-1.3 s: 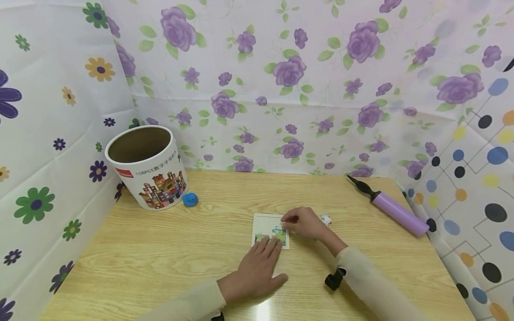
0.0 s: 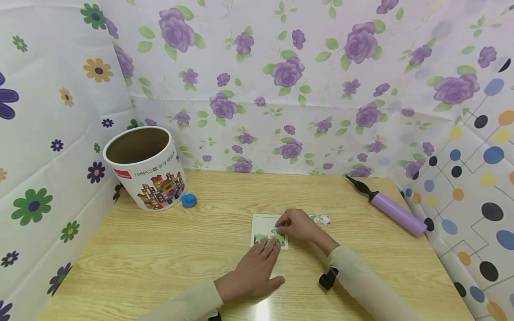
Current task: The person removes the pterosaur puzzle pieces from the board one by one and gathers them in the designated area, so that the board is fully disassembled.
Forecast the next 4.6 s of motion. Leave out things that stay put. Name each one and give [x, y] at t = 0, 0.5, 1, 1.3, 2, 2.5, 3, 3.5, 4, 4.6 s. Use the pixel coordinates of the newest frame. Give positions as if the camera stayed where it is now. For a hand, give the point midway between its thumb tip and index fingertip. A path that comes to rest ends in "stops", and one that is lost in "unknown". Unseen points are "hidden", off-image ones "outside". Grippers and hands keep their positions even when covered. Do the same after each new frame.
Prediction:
teal and cream puzzle piece: [277, 231] [277, 231] [278, 230] [277, 227] [300, 225] [321, 229] [328, 233] [328, 233] [327, 233] hidden
right hand: [273, 227] [273, 227] [274, 225] [274, 221] [297, 218] [316, 221] [323, 225] [322, 227] [320, 224] [295, 226]

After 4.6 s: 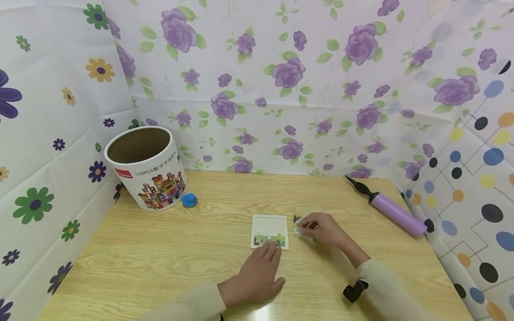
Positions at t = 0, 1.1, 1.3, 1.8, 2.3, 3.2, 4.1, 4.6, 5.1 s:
yellow-green corner puzzle piece with dark patch: [259, 240] [259, 240] [259, 240] [258, 240] [260, 237] [293, 232] [301, 248] stops
right hand: [295, 226] [258, 230] [257, 231] [255, 232] [258, 228] [290, 223] [296, 239] [295, 239] [292, 231]

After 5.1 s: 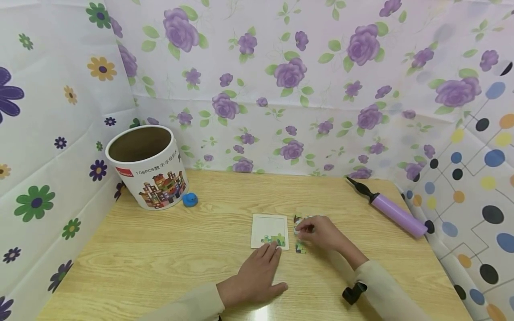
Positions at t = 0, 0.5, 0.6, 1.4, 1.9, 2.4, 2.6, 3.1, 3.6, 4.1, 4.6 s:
light green edge puzzle piece: [270, 240] [270, 240] [270, 240] [269, 242] [270, 241] [278, 235] [285, 234] [303, 235] [316, 244] [316, 248] [316, 249]
right hand: [293, 231] [275, 227] [272, 226] [263, 235] [263, 234] [273, 225] [280, 225] [298, 229] [309, 236] stops

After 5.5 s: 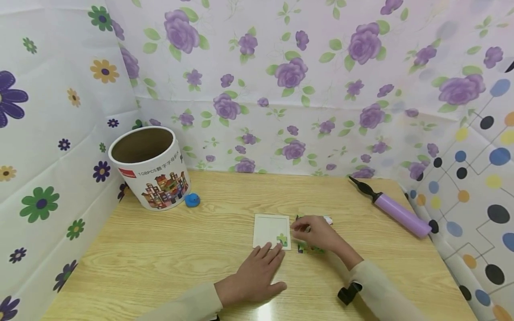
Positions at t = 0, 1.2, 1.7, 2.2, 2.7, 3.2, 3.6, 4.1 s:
green leafy corner puzzle piece: [282, 240] [284, 239] [288, 237] [309, 239] [325, 245] [335, 249] stops
right hand: [288, 229] [278, 233] [286, 227] [305, 228] [321, 233] [330, 237] stops

